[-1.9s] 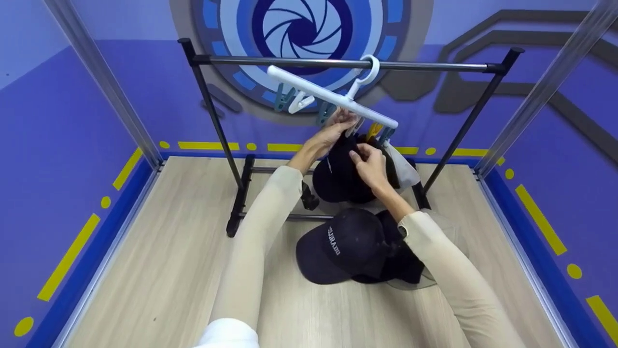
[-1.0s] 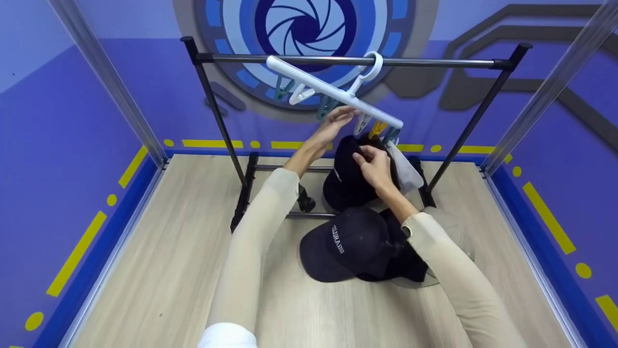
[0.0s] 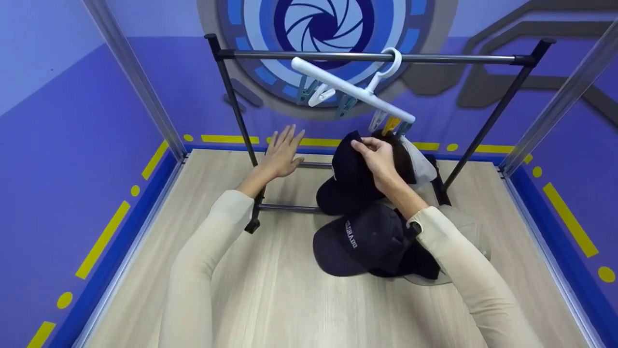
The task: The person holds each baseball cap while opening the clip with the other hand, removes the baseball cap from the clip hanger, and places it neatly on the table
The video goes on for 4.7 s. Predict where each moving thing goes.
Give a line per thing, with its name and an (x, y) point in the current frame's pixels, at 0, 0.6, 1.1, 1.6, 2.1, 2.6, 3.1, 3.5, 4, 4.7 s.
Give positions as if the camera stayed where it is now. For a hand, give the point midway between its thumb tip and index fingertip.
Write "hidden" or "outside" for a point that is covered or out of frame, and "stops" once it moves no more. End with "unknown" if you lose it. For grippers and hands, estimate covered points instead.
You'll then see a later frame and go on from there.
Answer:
navy cap with white logo: (349, 176) (345, 195) (349, 227) (348, 236) (347, 239) stops
left hand: (308, 148) (295, 166) (290, 171) unknown
right hand: (355, 147) (351, 169) (359, 197) (363, 211) (369, 218) (374, 224) (381, 225) (390, 214) (400, 194) (408, 161)

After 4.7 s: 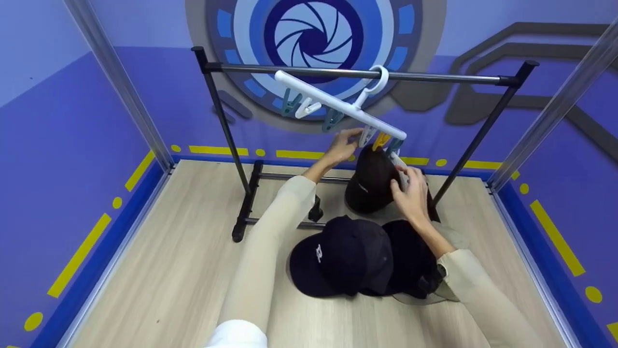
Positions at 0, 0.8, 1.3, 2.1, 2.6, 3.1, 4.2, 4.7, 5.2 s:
dark brown cap: (372, 180) (368, 183) (364, 187) (364, 190) (367, 191) (369, 189) (342, 181) (322, 198) (314, 234)
left hand: (369, 138) (383, 138) (383, 138) (380, 138) (359, 136) (321, 163) (260, 189) (257, 196) (259, 198)
right hand: (396, 177) (388, 166) (382, 166) (379, 172) (380, 170) (385, 165) (360, 157) (341, 169) (326, 204)

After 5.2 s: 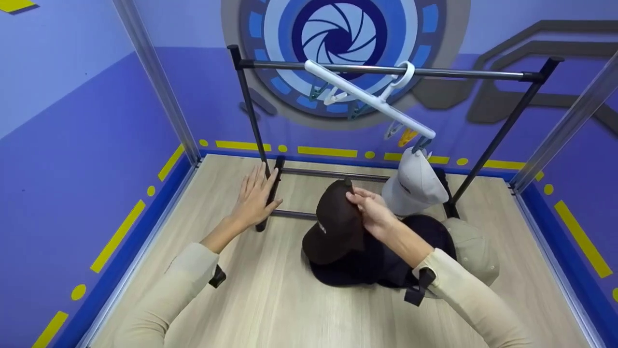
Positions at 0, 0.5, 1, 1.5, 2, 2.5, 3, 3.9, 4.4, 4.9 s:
dark brown cap: (335, 223) (338, 237) (335, 245) (336, 249) (342, 247) stops
light gray cap: (414, 185) (414, 185) (414, 185) (414, 185) (414, 185) (414, 185) (414, 185) (415, 168) (416, 166) (413, 171)
left hand: (283, 188) (285, 190) (287, 191) (287, 193) (289, 195) (320, 188) (366, 173) (410, 147) (418, 147) (423, 142)
right hand: (347, 195) (357, 210) (361, 222) (366, 232) (377, 231) (394, 221) (413, 194) (429, 163) (425, 166) (423, 168)

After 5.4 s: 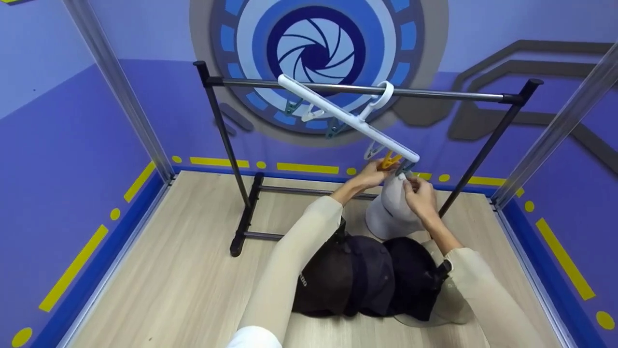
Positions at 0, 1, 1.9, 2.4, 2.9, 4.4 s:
light gray cap: (394, 209) (394, 210) (383, 209) (352, 198) (322, 207) (266, 280)
white clip hanger with colored clips: (354, 123) (354, 122) (360, 125) (363, 127) (370, 126) (391, 132)
left hand: (398, 171) (398, 177) (389, 178) (364, 174) (328, 182) (277, 245)
right hand: (407, 182) (406, 170) (421, 161) (431, 160) (428, 165) (424, 210)

